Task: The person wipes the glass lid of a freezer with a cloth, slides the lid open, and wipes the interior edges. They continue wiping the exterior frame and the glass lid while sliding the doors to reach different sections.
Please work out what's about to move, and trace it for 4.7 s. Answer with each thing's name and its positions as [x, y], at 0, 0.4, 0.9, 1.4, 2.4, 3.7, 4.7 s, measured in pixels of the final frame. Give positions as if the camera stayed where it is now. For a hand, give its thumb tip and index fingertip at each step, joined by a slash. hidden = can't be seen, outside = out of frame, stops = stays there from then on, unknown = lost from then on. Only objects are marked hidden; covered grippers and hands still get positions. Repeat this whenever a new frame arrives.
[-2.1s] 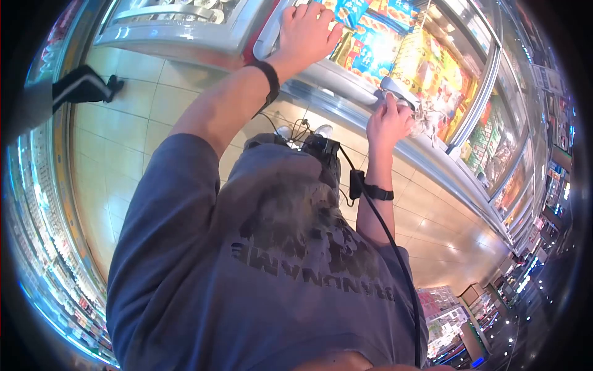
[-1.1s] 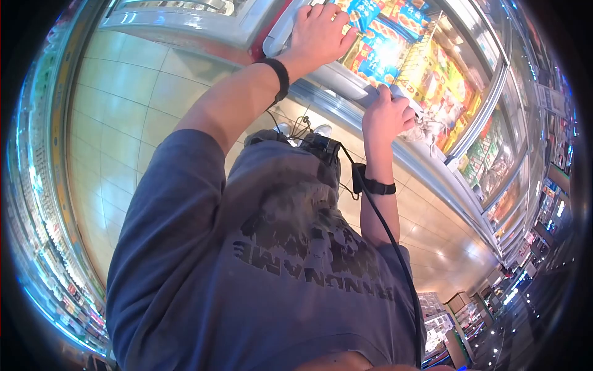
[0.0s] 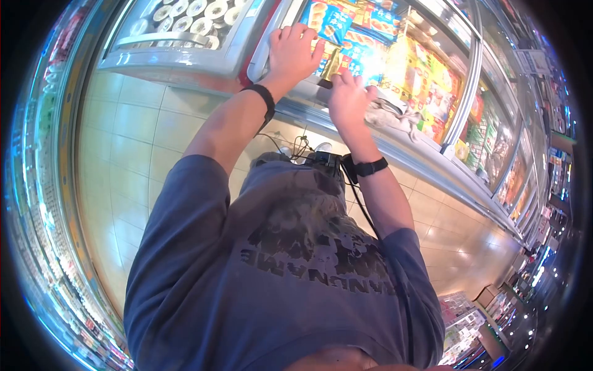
off-white cleaning cloth: [393, 119] [393, 119] [384, 106] [379, 100] [368, 98] [379, 104] [368, 107]
left hand: [322, 44]/[315, 36] [318, 45]/[314, 41] [322, 45]/[316, 44] [320, 46]/[316, 46] [322, 49]/[316, 49] [322, 49]/[311, 54] [316, 74]/[314, 66]
right hand: [338, 87]/[335, 84] [344, 93]/[341, 85] [364, 104]/[374, 102] [349, 91]/[355, 87] [351, 105]/[373, 99] [371, 111]/[378, 106] [353, 118]/[363, 108]

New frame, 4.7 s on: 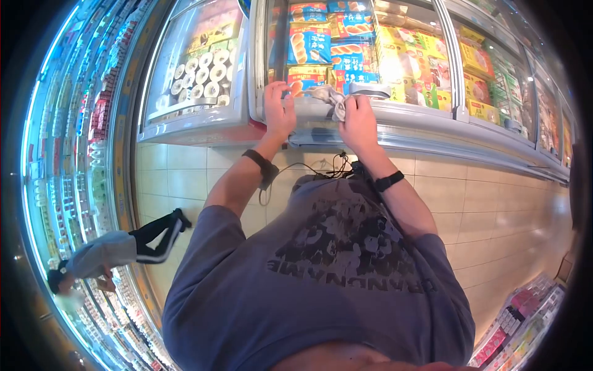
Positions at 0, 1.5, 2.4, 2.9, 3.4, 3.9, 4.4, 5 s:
off-white cleaning cloth: [331, 100] [317, 85] [327, 85] [327, 85] [327, 85] [341, 85] [317, 23] [313, 44]
left hand: [290, 95]/[289, 89] [346, 101]/[346, 97] [356, 99]/[349, 96] [357, 101]/[353, 100] [394, 102]/[393, 101] [287, 48]/[295, 45] [355, 50]/[355, 45] [369, 78]/[368, 78]
right hand: [344, 119]/[348, 106] [411, 90]/[411, 87] [412, 95]/[413, 90] [413, 95]/[414, 91] [417, 94]/[418, 91] [415, 95]/[415, 90] [412, 97]/[412, 92] [414, 101]/[414, 95]

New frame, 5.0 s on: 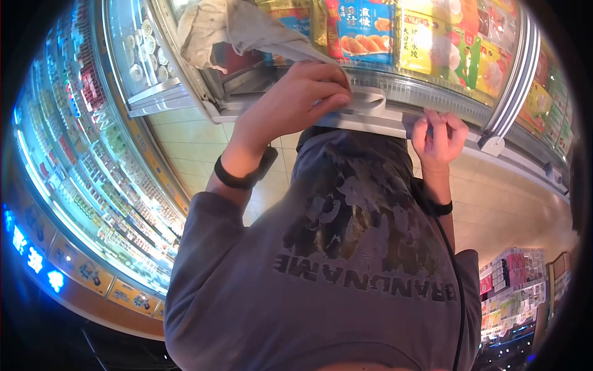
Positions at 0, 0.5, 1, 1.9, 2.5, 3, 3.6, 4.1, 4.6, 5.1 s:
off-white cleaning cloth: [246, 32] [268, 40] [260, 40] [274, 40] [268, 36] [269, 37] [292, 37] [280, 30] [269, 34] [268, 31]
left hand: [343, 98]/[343, 93] [346, 104]/[343, 99] [320, 97]/[321, 94] [380, 102]/[384, 97] [355, 89]/[363, 86] [327, 88]/[335, 82] [362, 98]/[374, 91] [387, 93]/[395, 88] [358, 85]/[362, 81] [334, 79]/[347, 76]

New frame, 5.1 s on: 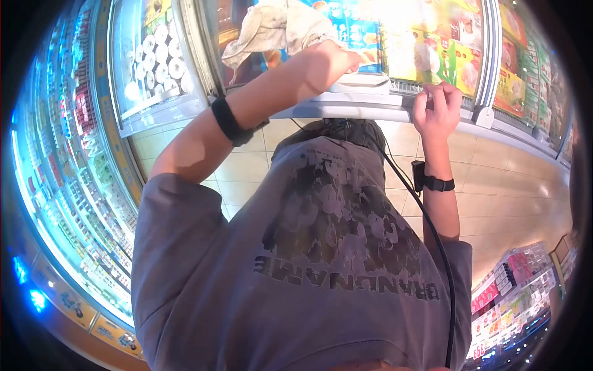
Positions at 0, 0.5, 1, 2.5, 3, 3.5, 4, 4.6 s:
off-white cleaning cloth: [278, 31] [277, 31] [291, 36] [414, 73] [496, 120] [461, 112] stops
left hand: [342, 65]/[351, 64] [340, 68]/[347, 70] [381, 70]/[384, 69] [448, 95]/[451, 83] [441, 55]/[445, 43] [374, 75]/[371, 77] stops
right hand: [427, 91]/[426, 84] [426, 93]/[427, 90] [427, 92]/[429, 91] [444, 105]/[436, 72] unknown

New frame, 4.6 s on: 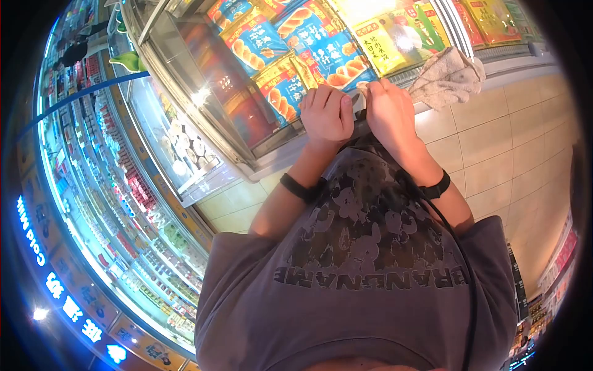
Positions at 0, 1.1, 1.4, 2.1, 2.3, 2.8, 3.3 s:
off-white cleaning cloth: [448, 79] [448, 79] [448, 79] [448, 79] [448, 79] [448, 79] [423, 79]
right hand: [369, 92]/[373, 93] [372, 100]/[371, 95] [373, 107]/[371, 99] [365, 90]/[360, 86] [362, 88]/[360, 85] [367, 91]/[357, 81] [416, 68]/[423, 55]

